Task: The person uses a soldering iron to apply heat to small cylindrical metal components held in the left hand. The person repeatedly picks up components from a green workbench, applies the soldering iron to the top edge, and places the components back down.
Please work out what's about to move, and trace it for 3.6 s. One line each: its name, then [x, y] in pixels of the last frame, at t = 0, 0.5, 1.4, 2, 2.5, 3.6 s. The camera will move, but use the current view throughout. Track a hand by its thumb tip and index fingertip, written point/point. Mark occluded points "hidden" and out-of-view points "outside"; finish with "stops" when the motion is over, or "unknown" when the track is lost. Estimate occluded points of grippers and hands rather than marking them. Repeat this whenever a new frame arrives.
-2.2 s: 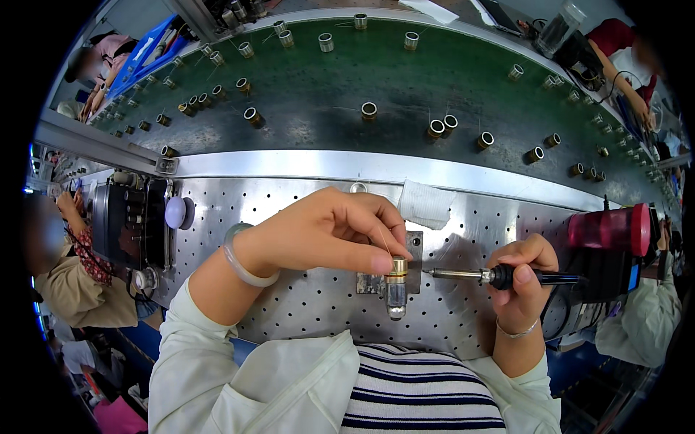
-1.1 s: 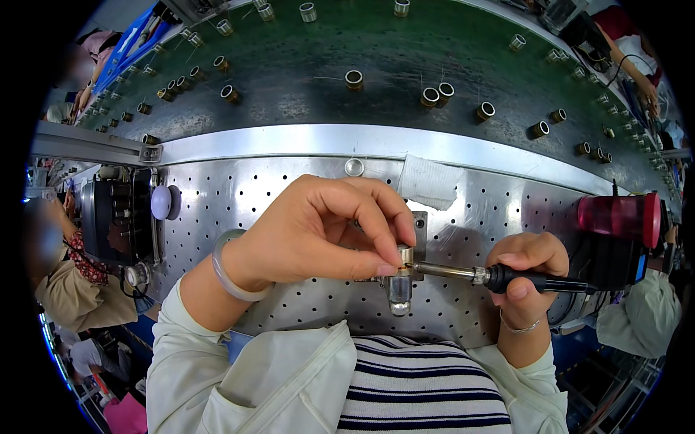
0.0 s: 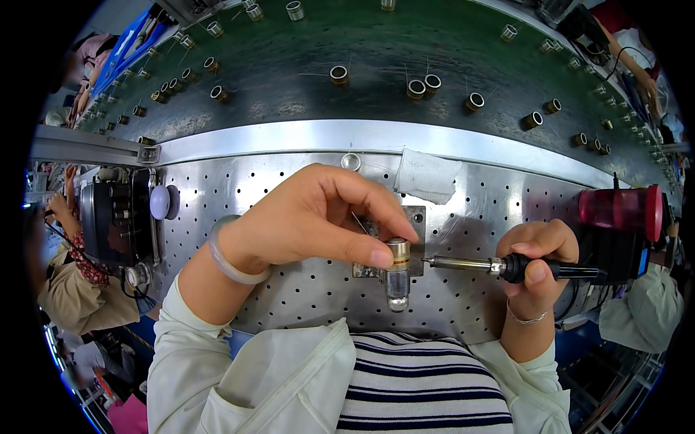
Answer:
black-handled soldering iron: [513, 268] [503, 272] [503, 273] [507, 274] [519, 269] [527, 251]
small metal cylinder with wire leads: [399, 251] [404, 251] [405, 249] [410, 248] [417, 239] outside
small metal cylinder with wire leads: [351, 162] [351, 162] [351, 162] [351, 162] hidden [377, 169]
left hand: [379, 261]/[407, 227] [394, 258]/[422, 228] [387, 260]/[404, 242] [393, 260]/[421, 232] [394, 240]/[421, 210] [374, 189]/[387, 154]
right hand: [526, 270]/[525, 250] [517, 275]/[516, 253] [508, 286]/[517, 256] [513, 285]/[522, 257] [530, 273]/[531, 250] [542, 252]/[537, 238]

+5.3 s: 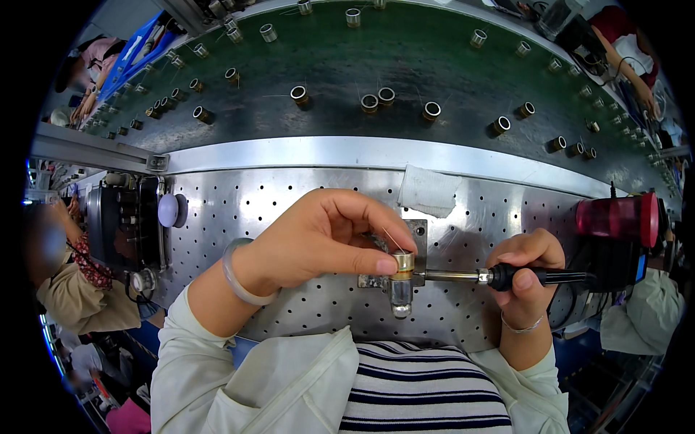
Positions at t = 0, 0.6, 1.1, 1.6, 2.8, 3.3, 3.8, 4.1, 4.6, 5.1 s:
black-handled soldering iron: [501, 277] [500, 277] [504, 279] [506, 281] [525, 277] [525, 279] [527, 278] [530, 278] [533, 279] [536, 278]
small metal cylinder with wire leads: [403, 263] [412, 263] [416, 261] [420, 260] [429, 260] [437, 260] [447, 262] [455, 267] [460, 262] [462, 263]
left hand: [386, 273]/[408, 245] [398, 275]/[402, 260] [400, 278]/[398, 268] [406, 279]/[402, 267] [414, 275]/[438, 244] [421, 263]/[446, 242] [440, 272]/[468, 260] [440, 277]/[452, 259] [440, 286]/[447, 268] [449, 268]/[472, 247]
right hand: [514, 277]/[512, 260] [511, 281]/[512, 262] [513, 288]/[516, 264] [506, 297]/[516, 266] [532, 282]/[536, 261] [535, 284]/[536, 264] [539, 279]/[539, 262] [540, 282]/[541, 263] [539, 292]/[544, 264] [540, 293]/[545, 264]

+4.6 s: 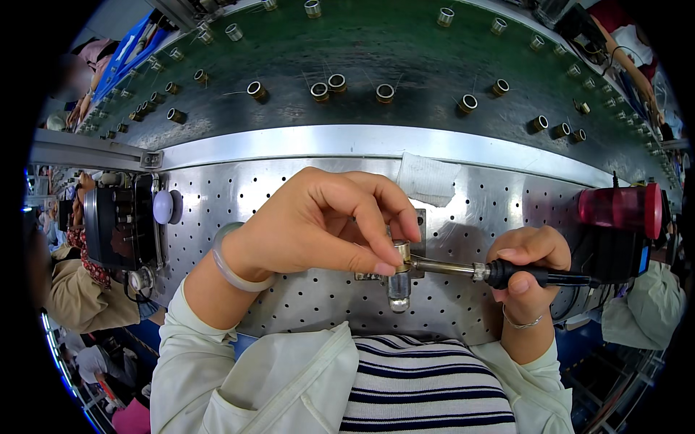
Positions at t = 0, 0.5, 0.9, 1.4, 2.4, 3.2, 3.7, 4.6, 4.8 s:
black-handled soldering iron: [497, 273] [503, 273] [508, 274] [514, 274] [525, 272] [537, 266] [548, 249] [533, 239] [532, 241]
small metal cylinder with wire leads: [401, 253] [405, 254] [415, 255] [424, 255] [440, 255] [450, 251] [237, 63] [222, 108] [211, 110]
left hand: [382, 279]/[386, 259] [393, 259]/[419, 236] [398, 260]/[426, 241] [407, 264]/[436, 242] [426, 270]/[452, 240] [435, 265]/[461, 235] [249, 72]/[248, 53] [233, 109]/[229, 94] [227, 119]/[210, 87]
right hand: [504, 288]/[512, 256] [506, 290]/[514, 256] [509, 287]/[518, 257] [515, 286]/[524, 258] [527, 285]/[535, 257] [540, 278]/[547, 250] [570, 238]/[560, 237] [551, 229]/[542, 224] [549, 231]/[540, 223]

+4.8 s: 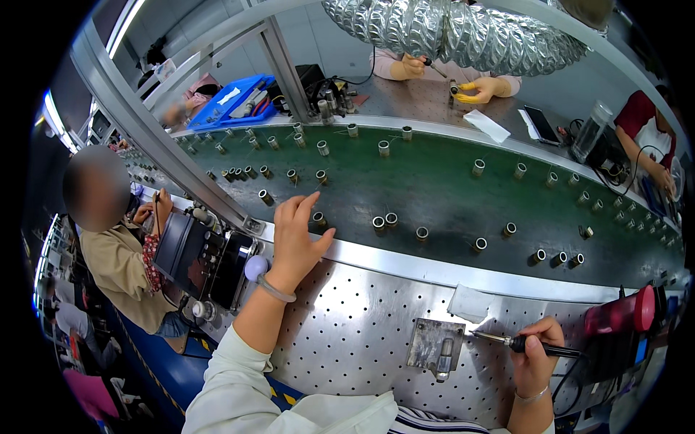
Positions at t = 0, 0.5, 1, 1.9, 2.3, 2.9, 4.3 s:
black-handled soldering iron: [519, 344] [518, 345] [520, 343] [512, 363] [509, 363] [511, 363] [526, 360]
small metal cylinder with wire leads: [391, 220] [382, 226] [415, 257] [449, 346] [454, 344] [456, 342] [462, 343]
left hand: [328, 228]/[321, 202] [387, 232]/[384, 220] [420, 267]/[427, 247] [441, 347]/[459, 332] [441, 354]/[445, 342] [441, 354]/[444, 344] [448, 346]/[471, 323]
right hand: [531, 337]/[529, 332] [530, 339]/[529, 334] [533, 335]/[530, 333] [519, 360]/[523, 354] [512, 368]/[520, 353] [513, 372]/[521, 353] [532, 364]/[537, 350]

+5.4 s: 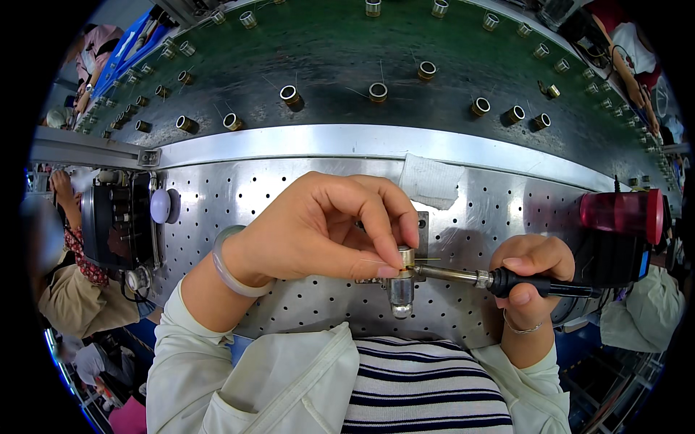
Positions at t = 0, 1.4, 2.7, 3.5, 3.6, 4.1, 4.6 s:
black-handled soldering iron: [501, 282] [515, 277] [525, 265] [510, 281] stops
small metal cylinder with wire leads: [404, 258] [410, 259] outside outside outside hidden hidden
small metal cylinder with wire leads: [291, 97] [291, 97] [350, 145] [421, 264] [422, 261] stops
left hand: [389, 280]/[392, 263] [392, 274]/[423, 242] [341, 162]/[346, 131] [403, 272]/[413, 250] [399, 277]/[410, 256] [401, 282]/[410, 262] [403, 263]/[433, 242]
right hand: [502, 300]/[514, 265] [524, 287]/[530, 261] [542, 269]/[539, 249] [519, 289]/[524, 266] stops

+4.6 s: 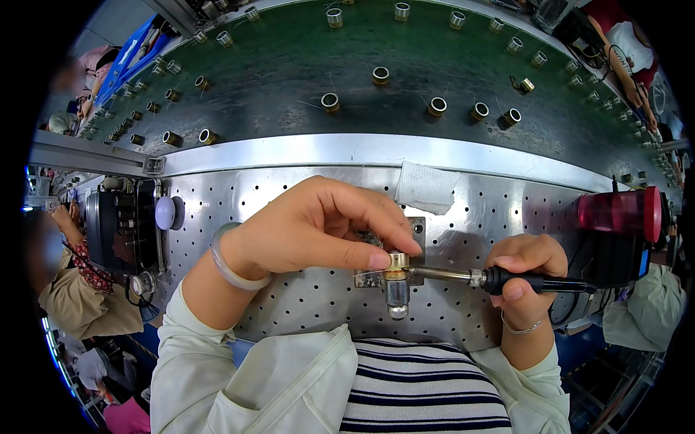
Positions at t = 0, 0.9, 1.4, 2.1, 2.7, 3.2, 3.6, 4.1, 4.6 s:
black-handled soldering iron: [494, 280] [512, 274] [502, 277] [503, 278] [506, 277] [508, 278] [509, 278] [511, 279] [525, 269]
small metal cylinder with wire leads: [397, 263] [404, 259] [407, 256] [414, 258] [416, 254] [418, 254] stops
left hand: [382, 268]/[410, 247] [387, 268]/[416, 236] [394, 273]/[416, 238] [396, 279]/[403, 260] [399, 279]/[400, 261] [398, 278]/[402, 259] [398, 262]/[425, 241] [402, 266]/[431, 240] [406, 269]/[434, 238]
right hand: [498, 294]/[504, 265] [524, 276]/[526, 257] [513, 284]/[517, 261] [509, 288]/[517, 262] [509, 297]/[519, 260] [509, 293]/[519, 263] [507, 293]/[521, 265] [508, 293]/[524, 264] [538, 274]/[539, 252]

